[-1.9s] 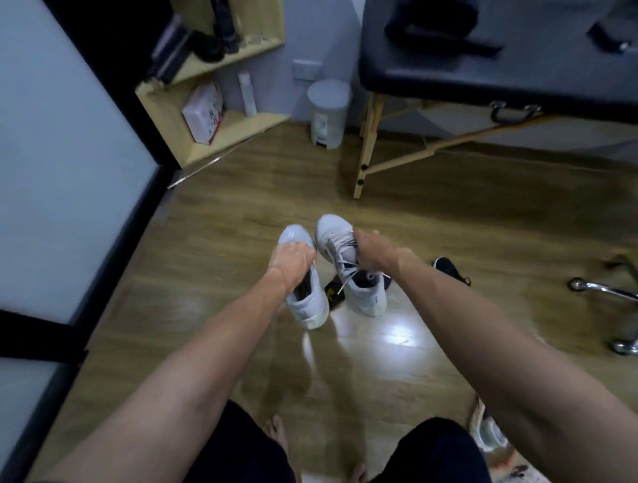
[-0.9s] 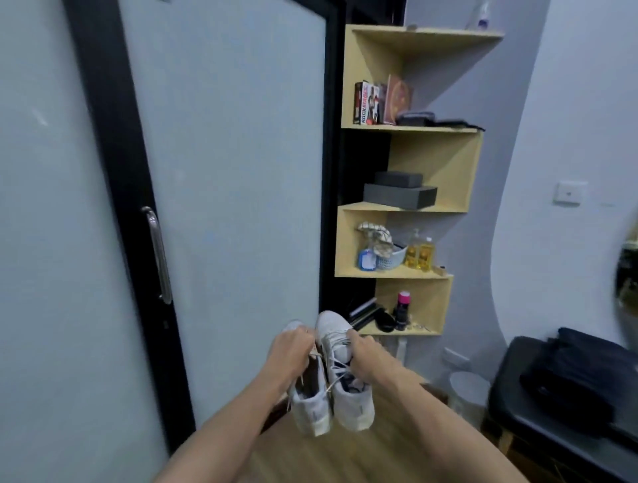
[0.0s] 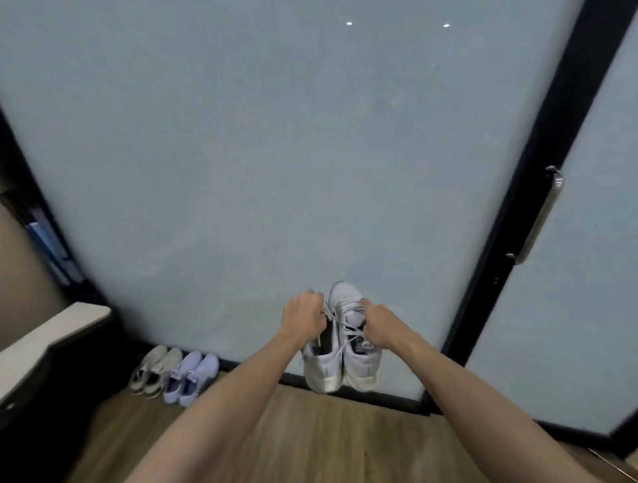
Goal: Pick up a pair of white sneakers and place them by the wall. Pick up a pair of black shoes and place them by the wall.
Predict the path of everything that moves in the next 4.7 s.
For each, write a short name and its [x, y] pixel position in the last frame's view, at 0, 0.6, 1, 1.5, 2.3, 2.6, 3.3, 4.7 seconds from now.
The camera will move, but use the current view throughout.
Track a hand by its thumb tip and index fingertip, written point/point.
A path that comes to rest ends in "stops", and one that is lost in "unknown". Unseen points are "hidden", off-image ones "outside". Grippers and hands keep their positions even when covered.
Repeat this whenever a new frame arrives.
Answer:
white sneaker: [321, 347] [114, 356] [79, 356] [68, 364] [90, 400] [94, 419] [107, 411] outside
white sneaker: [354, 336] [144, 332] [108, 328] [95, 345] [112, 390] [116, 413] [117, 422] outside
left hand: [315, 312]/[316, 311] [105, 331]/[109, 333] [67, 331]/[66, 333] [61, 337]/[63, 339] [84, 384]/[87, 383] [93, 407]/[102, 397] [99, 421]/[101, 409] [71, 206]/[77, 217]
right hand: [374, 323]/[364, 307] [166, 318]/[161, 312] [120, 314]/[118, 312] [101, 330]/[109, 321] [116, 380]/[118, 382] [120, 411]/[124, 408] [118, 427]/[121, 425] [75, 205]/[75, 215]

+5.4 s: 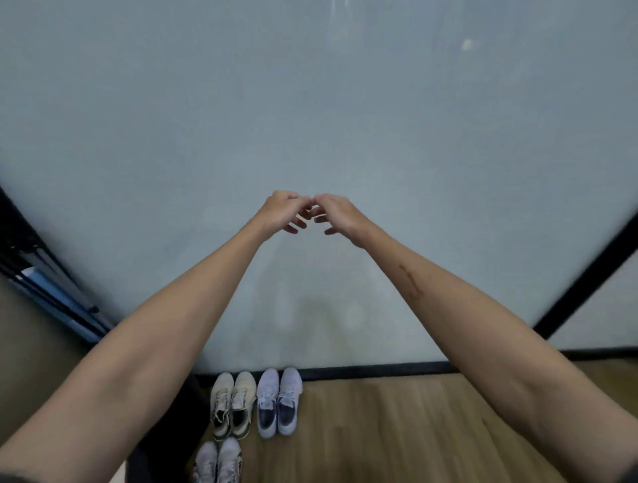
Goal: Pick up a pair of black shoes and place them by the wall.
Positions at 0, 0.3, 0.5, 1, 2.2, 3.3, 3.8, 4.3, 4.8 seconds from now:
left hand: [313, 199]/[312, 213] [387, 205]/[386, 218] [447, 220]/[445, 231] outside outside outside outside outside outside
right hand: [317, 198]/[307, 209] [390, 204]/[380, 213] [458, 220]/[447, 229] outside outside outside outside outside outside

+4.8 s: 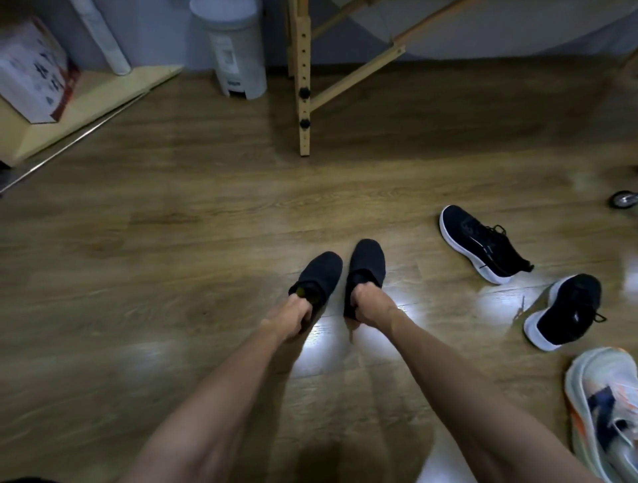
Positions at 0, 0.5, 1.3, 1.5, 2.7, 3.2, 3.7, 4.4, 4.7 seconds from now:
black slip-on shoe with red heel trim: [315, 285] [304, 191] hidden hidden hidden hidden hidden hidden hidden
black slip-on shoe with red heel trim: [365, 277] [352, 205] hidden hidden hidden hidden hidden hidden hidden
left hand: [296, 323]/[307, 317] [279, 183]/[308, 182] unknown
right hand: [359, 307]/[357, 303] [376, 175]/[355, 188] unknown

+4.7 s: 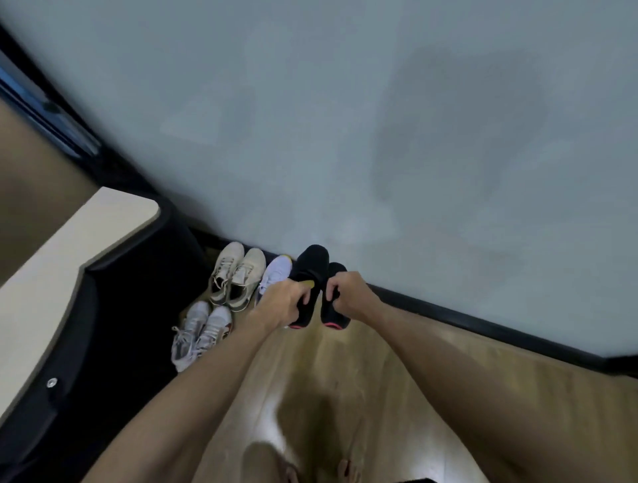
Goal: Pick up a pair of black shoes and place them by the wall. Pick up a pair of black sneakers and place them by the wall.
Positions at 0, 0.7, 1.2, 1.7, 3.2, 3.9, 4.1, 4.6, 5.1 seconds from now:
black slip-on shoe with red heel trim: [307, 281] [317, 306] [317, 305] [321, 307] [331, 299] [331, 299] [331, 299] [331, 299] hidden
black slip-on shoe with red heel trim: [334, 296] [334, 311] [336, 311] [346, 302] [346, 307] [346, 307] [346, 307] [346, 307] hidden
left hand: [290, 304]/[303, 301] [307, 325]/[312, 323] [311, 329]/[309, 319] [314, 328]/[315, 322] [327, 305]/[324, 295] [534, 102]/[505, 122] outside outside unknown
right hand: [345, 300]/[332, 303] [324, 330]/[323, 328] [321, 341]/[327, 323] [332, 330]/[331, 325] [332, 308]/[338, 298] [543, 95]/[516, 105] outside outside unknown

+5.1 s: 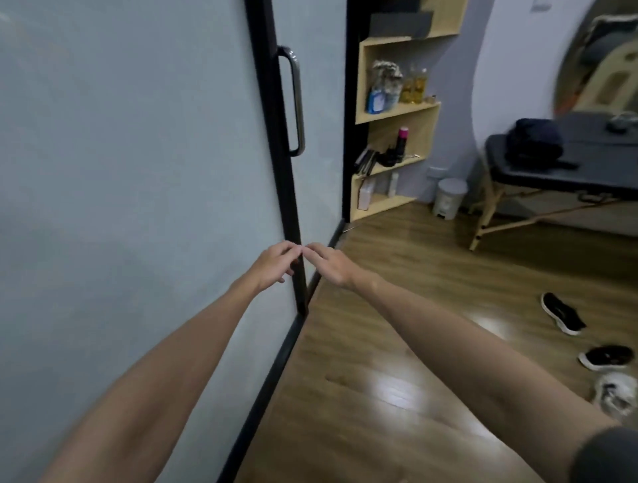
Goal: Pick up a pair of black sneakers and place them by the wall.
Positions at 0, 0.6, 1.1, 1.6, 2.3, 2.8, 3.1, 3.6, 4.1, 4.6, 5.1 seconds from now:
black sneaker with white sole: [562, 314] [562, 314] [562, 314] [562, 314] [562, 314] [562, 314] [562, 314] [562, 314] [569, 310] [636, 295] outside
black sneaker with white sole: [606, 358] [606, 358] [606, 358] [606, 358] [606, 358] [606, 358] [606, 358] [606, 358] [616, 357] outside outside
left hand: [299, 247]/[304, 254] [486, 199]/[485, 205] [587, 175]/[583, 183] outside outside outside outside [595, 329]/[586, 329] [585, 328]/[590, 329] outside outside
right hand: [302, 248]/[302, 252] [498, 202]/[491, 209] [594, 183]/[590, 195] outside outside outside outside [596, 337]/[589, 344] [599, 347]/[602, 347] outside outside

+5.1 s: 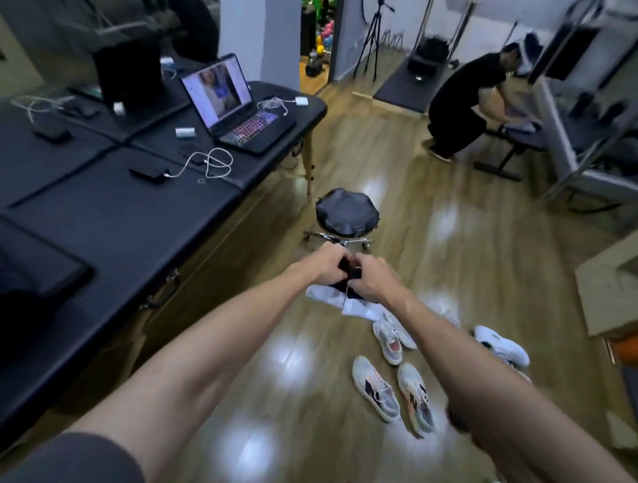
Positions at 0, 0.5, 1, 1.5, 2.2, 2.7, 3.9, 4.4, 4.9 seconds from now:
black sneaker with white sole: [329, 285] [350, 288] [467, 316] outside outside hidden hidden hidden hidden
black sneaker with white sole: [361, 295] [387, 306] [484, 333] outside outside hidden hidden hidden hidden
left hand: [340, 272]/[345, 270] [368, 271]/[380, 276] [494, 300]/[501, 306] outside outside unknown
right hand: [354, 282]/[352, 272] [385, 290]/[377, 278] [516, 321]/[504, 311] outside outside unknown

